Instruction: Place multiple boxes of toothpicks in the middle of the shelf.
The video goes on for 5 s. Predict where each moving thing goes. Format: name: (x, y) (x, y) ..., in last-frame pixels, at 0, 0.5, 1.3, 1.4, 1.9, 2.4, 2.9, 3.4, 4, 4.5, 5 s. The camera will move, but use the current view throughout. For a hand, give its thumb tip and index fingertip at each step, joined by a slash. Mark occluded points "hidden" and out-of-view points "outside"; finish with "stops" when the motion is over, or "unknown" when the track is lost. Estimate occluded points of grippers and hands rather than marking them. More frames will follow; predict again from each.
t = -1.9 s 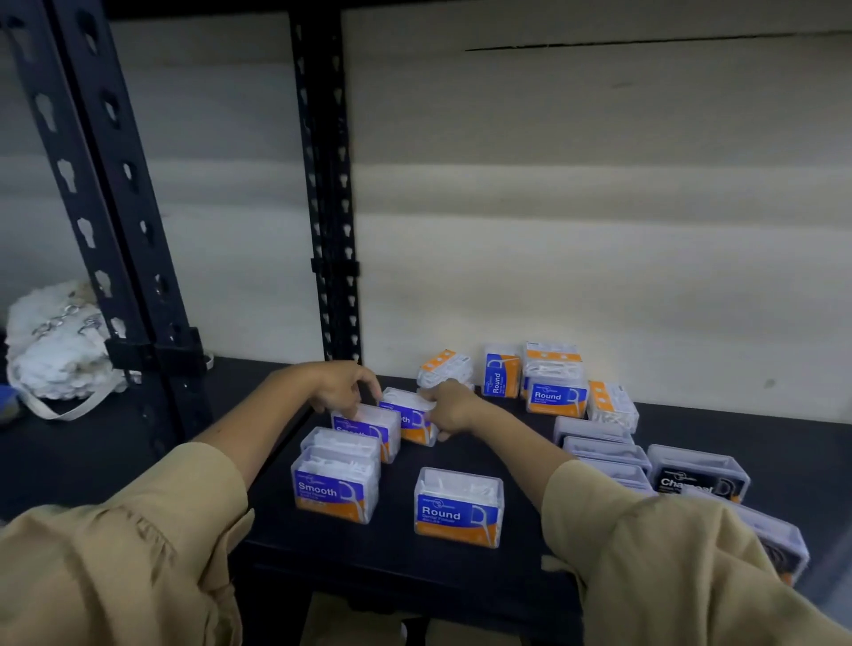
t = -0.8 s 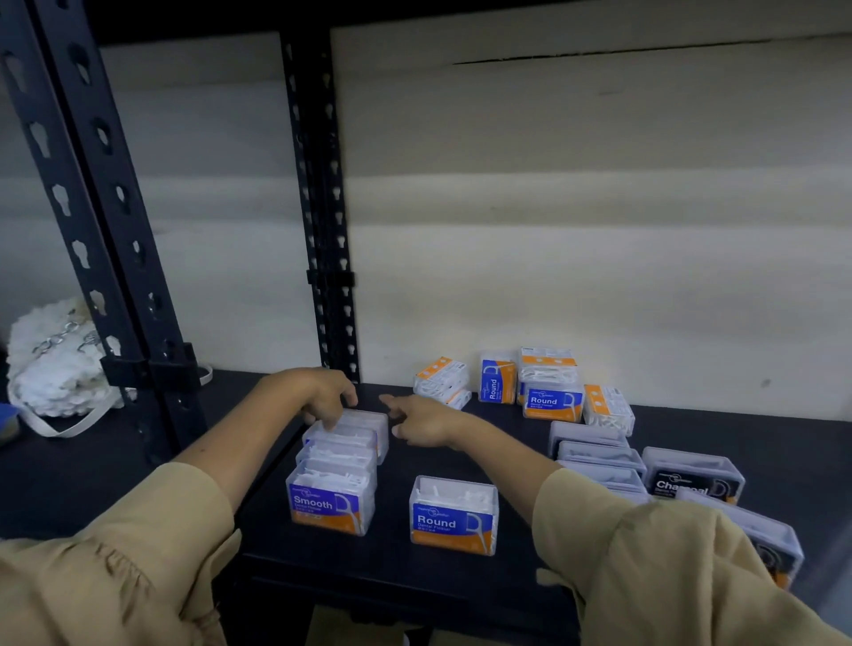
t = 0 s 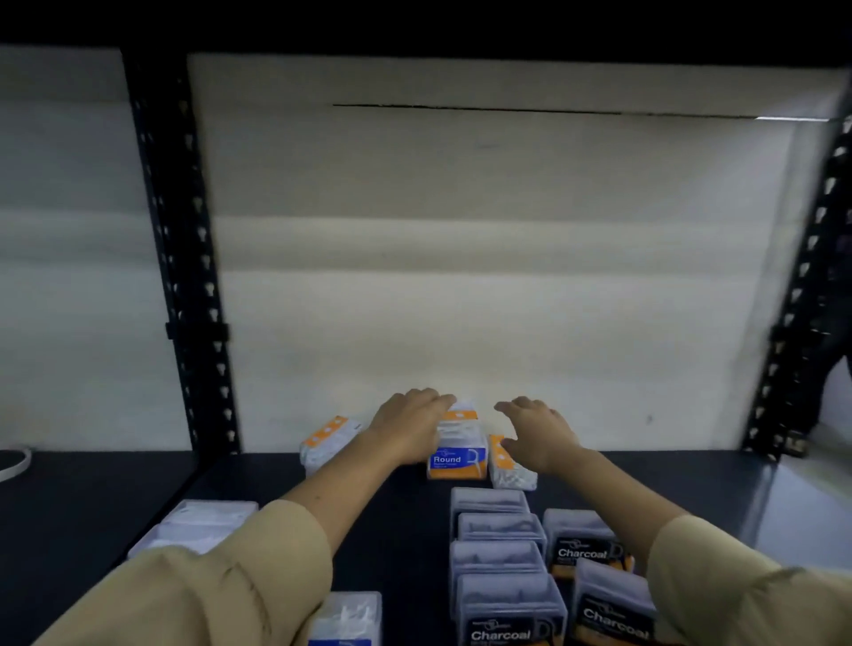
blue Round floss pick box: (458, 421) (463, 422) (451, 433) (449, 440) (405, 463) (383, 489) (344, 557) (339, 569) stops
blue Round floss pick box: (510, 465) (504, 460) (531, 466) (531, 466) (529, 477) (535, 477) (476, 442) (355, 515) (344, 525) stops
left hand: (437, 425)/(452, 389) (453, 436)/(462, 399) (450, 423)/(447, 395) (447, 431)/(442, 407) (400, 452)/(395, 438) (375, 487)/(379, 460) (328, 562)/(352, 532) (303, 533)/(316, 516) (297, 522)/(325, 509) (315, 500)/(337, 475) (384, 454)/(397, 423)
right hand: (503, 437)/(496, 399) (499, 479)/(500, 448) (521, 444)/(527, 447) (540, 448)/(538, 453) (517, 461)/(533, 444) (539, 458)/(542, 440) (485, 420)/(487, 395) (365, 507)/(360, 471) (366, 528)/(348, 520) (382, 489)/(369, 476) (483, 449)/(475, 431)

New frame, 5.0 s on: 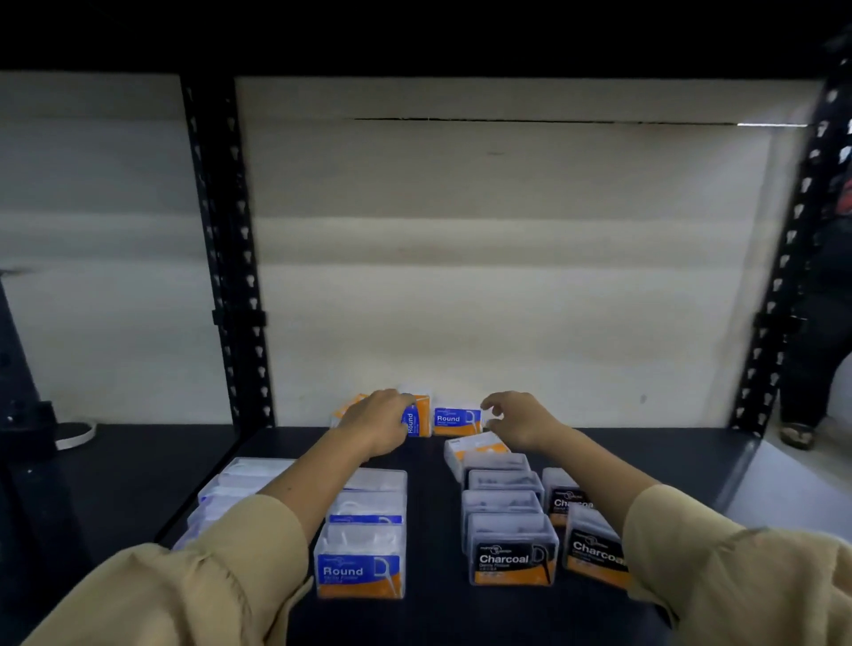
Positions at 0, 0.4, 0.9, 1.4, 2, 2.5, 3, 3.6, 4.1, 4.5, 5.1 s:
blue Round floss pick box: (475, 450) (474, 448) (474, 444) (489, 437) (487, 439) (450, 455) (429, 461) (422, 459) (408, 472) (391, 475) (392, 472)
blue Round floss pick box: (417, 416) (416, 414) (415, 417) (410, 432) (409, 450) (404, 446) (390, 456) (396, 442) (387, 448) (370, 451) (371, 450)
blue Round floss pick box: (457, 420) (457, 420) (457, 420) (457, 420) (457, 420) (457, 420) (457, 420) (449, 419) (448, 435) (439, 445) (420, 445)
left hand: (404, 422)/(415, 396) (406, 413)/(409, 380) (405, 404)/(407, 383) (425, 406)/(423, 391) (424, 440)/(427, 413) (417, 434)/(422, 410) (442, 447)/(430, 418) (414, 459)/(423, 420) (397, 464)/(416, 428) (374, 457)/(398, 435) (345, 428)/(371, 436)
right hand: (490, 418)/(483, 405) (488, 451)/(479, 439) (492, 444)/(481, 433) (497, 420)/(507, 431) (499, 432)/(496, 418) (468, 443)/(458, 433) (452, 435)/(447, 437) (459, 418)/(454, 391) (449, 426)/(447, 404) (438, 435)/(438, 413) (420, 432)/(419, 413)

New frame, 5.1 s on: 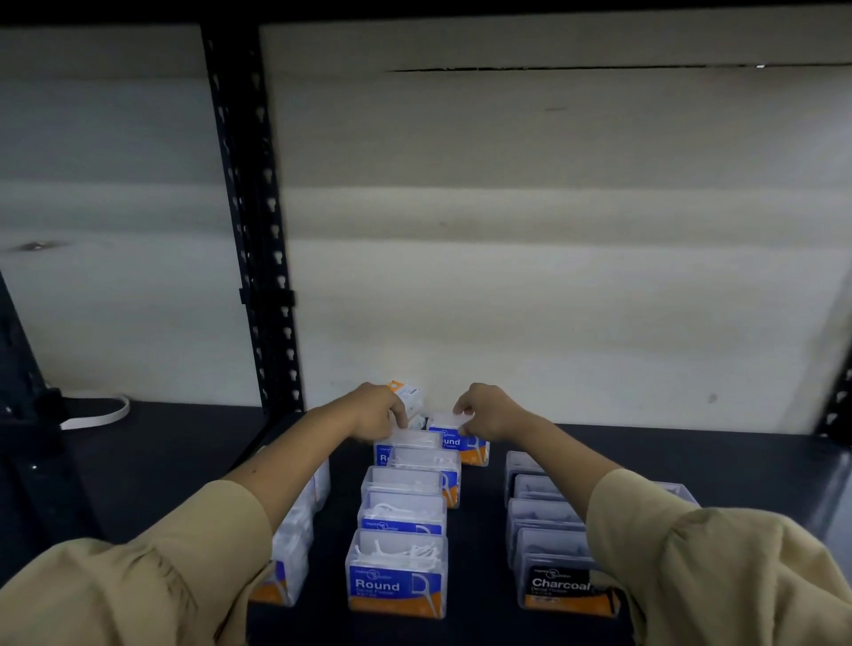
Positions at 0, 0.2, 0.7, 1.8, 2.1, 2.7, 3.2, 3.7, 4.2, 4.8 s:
purple Smooth floss pick box: (405, 396) (405, 396) (405, 396) (359, 399) (355, 404) (351, 413) (341, 400) (350, 410) (335, 427) (321, 439)
purple Smooth floss pick box: hidden hidden (408, 418) (396, 423) (390, 423) (384, 433) (389, 414) (389, 386) (401, 380) (400, 385)
blue Round floss pick box: (458, 440) (444, 435) (433, 427) stops
left hand: (378, 419)/(405, 428) (378, 422)/(403, 426) (380, 410)/(397, 408) (373, 398)/(361, 375) (364, 402)/(353, 407) (375, 406)/(364, 382) (351, 389)/(351, 378) (354, 388)/(341, 383) (321, 422)/(325, 408) (314, 432)/(343, 413)
right hand: (459, 426)/(457, 404) (453, 423)/(445, 405) (444, 410)/(439, 394) (422, 400)/(435, 402) (411, 410)/(419, 412) (355, 431)/(372, 409) (366, 405)/(376, 380) (372, 384)/(390, 374) (393, 375)/(410, 366) (396, 371)/(409, 370)

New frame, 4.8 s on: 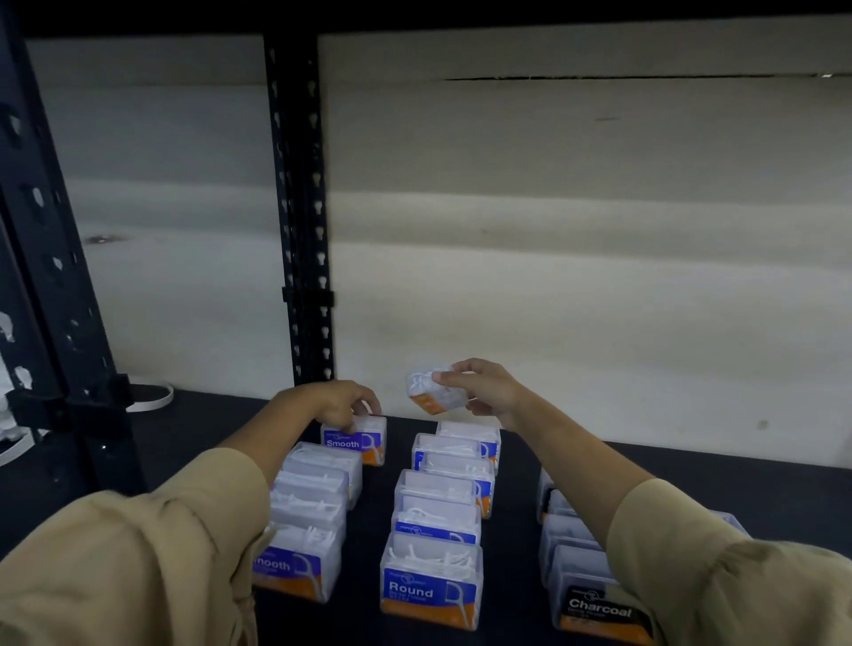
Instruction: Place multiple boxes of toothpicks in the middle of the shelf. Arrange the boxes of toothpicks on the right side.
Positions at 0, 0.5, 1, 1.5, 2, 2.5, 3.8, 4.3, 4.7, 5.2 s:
purple Smooth floss pick box: (438, 390) (424, 387) (409, 385) (374, 388) (350, 422) (354, 431) stops
black Charcoal floss pick box: (600, 598) (600, 598) (600, 598) (600, 598) (600, 598) (600, 598) (600, 598) (609, 588) (613, 586) (618, 586)
black Charcoal floss pick box: (570, 534) (570, 534) (570, 534) (570, 534) (570, 534) (570, 534) hidden outside (770, 640) (780, 635)
black Charcoal floss pick box: hidden hidden (699, 539) (699, 539) (699, 539) (699, 539) (699, 539) (699, 539) (697, 542) (704, 559)
black Charcoal floss pick box: hidden hidden hidden (757, 607) (757, 607) (757, 607) (739, 626) (717, 601) (718, 600) (744, 611)
left hand: (348, 431)/(375, 414) (363, 406)/(376, 403) (402, 376)/(403, 380) (370, 388)/(377, 358) (341, 420)/(368, 404) (339, 412)/(368, 414) (674, 607)/(652, 504) (618, 628)/(611, 507) (625, 630)/(618, 508) (631, 625)/(623, 506)
right hand: (433, 376)/(445, 376) (428, 358)/(431, 372) (411, 403)/(428, 359) (434, 451)/(449, 426) (433, 454)/(449, 429) (433, 455)/(450, 429) (733, 573)/(716, 508) (714, 631)/(702, 502) (727, 629)/(699, 508) (737, 635)/(691, 515)

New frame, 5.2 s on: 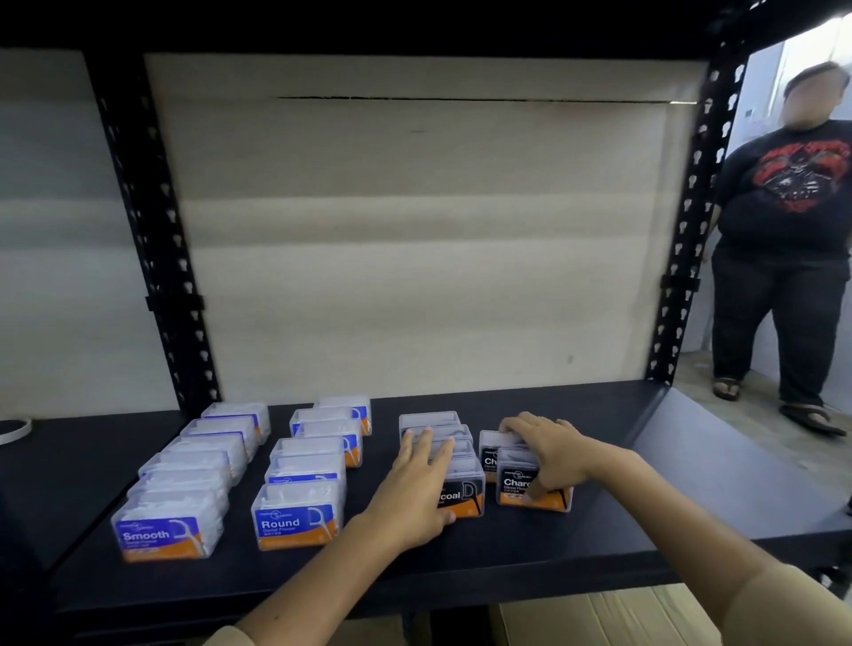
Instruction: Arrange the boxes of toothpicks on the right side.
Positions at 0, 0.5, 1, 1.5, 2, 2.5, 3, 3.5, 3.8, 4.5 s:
black Charcoal floss pick box: (458, 490) (466, 491) (461, 493) (456, 494) (457, 494) (457, 494) (458, 492) (463, 490) (480, 483) (521, 465)
black Charcoal floss pick box: (457, 449) (466, 451) (466, 462) (463, 452) (463, 452) (463, 451) (462, 452) (467, 448) (484, 442) (519, 427)
black Charcoal floss pick box: (446, 434) (454, 434) (463, 438) (456, 437) (456, 436) (455, 434) (457, 434) (457, 432) (473, 427) (505, 414)
black Charcoal floss pick box: (429, 421) (429, 421) (429, 421) (426, 421) (455, 421) (506, 429) (495, 431) (497, 430) (511, 424) (545, 411)
black Charcoal floss pick box: (501, 450) (500, 460) (501, 459) (513, 444) (513, 444) (513, 444) (506, 447) (505, 447) (520, 441) (556, 425)
black Charcoal floss pick box: (532, 481) (531, 488) (520, 491) (528, 485) (528, 485) (528, 485) (528, 487) (526, 485) (543, 479) (578, 461)
left hand: (455, 508)/(449, 428) (465, 508)/(461, 428) (477, 494)/(458, 423) (461, 448)/(454, 417) (461, 449)/(452, 420) (460, 449)/(450, 419) (486, 492)/(453, 418) (474, 509)/(455, 420) (494, 501)/(473, 416) (532, 478)/(509, 404)
right hand: (522, 495)/(500, 425) (511, 502)/(496, 426) (484, 491)/(480, 426) (456, 408)/(432, 404) (473, 408)/(454, 409) (532, 421)/(506, 421) (489, 485)/(490, 414) (511, 502)/(504, 417) (529, 495)/(518, 411) (564, 476)/(551, 399)

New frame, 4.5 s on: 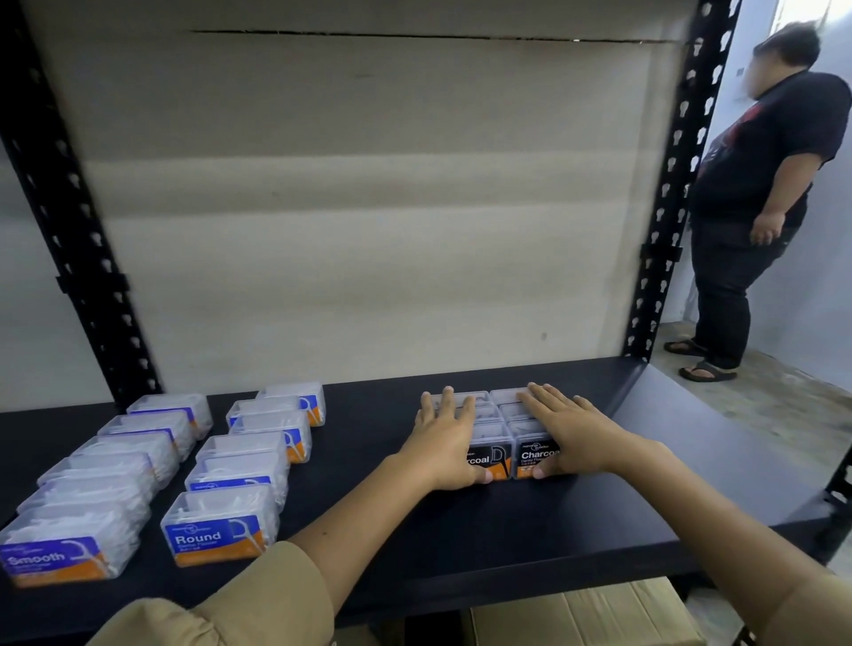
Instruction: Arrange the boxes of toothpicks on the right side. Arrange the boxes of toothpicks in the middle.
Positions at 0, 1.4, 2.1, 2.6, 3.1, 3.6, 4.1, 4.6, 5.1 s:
blue Round floss pick box: (220, 526) (220, 526) (199, 530) (209, 527) (242, 498) (257, 491) (279, 489) (280, 488) (270, 492)
blue Round floss pick box: (237, 476) (237, 476) (214, 488) (220, 478) (252, 457) (265, 447) (287, 446) stops
blue Round floss pick box: (242, 445) (242, 445) (228, 449) (293, 460) (332, 469) (336, 467) (352, 476) stops
blue Round floss pick box: (273, 428) (273, 428) hidden hidden hidden (337, 426) (339, 436) stops
left hand: (492, 471)/(471, 390) (275, 530)/(256, 428) (227, 532)/(224, 441) (222, 528)/(223, 442) (247, 504)/(243, 425) (259, 503)/(255, 418) (276, 505)/(272, 420) (293, 494)/(272, 418) (264, 414)/(269, 379)
right hand: (528, 467)/(517, 382) (311, 459)/(292, 421) (226, 447)/(228, 424) (282, 441)/(276, 417) (326, 457)/(307, 423) (325, 476)/(328, 407) (331, 485)/(327, 415) (311, 466)/(327, 411) (301, 397)/(296, 365)

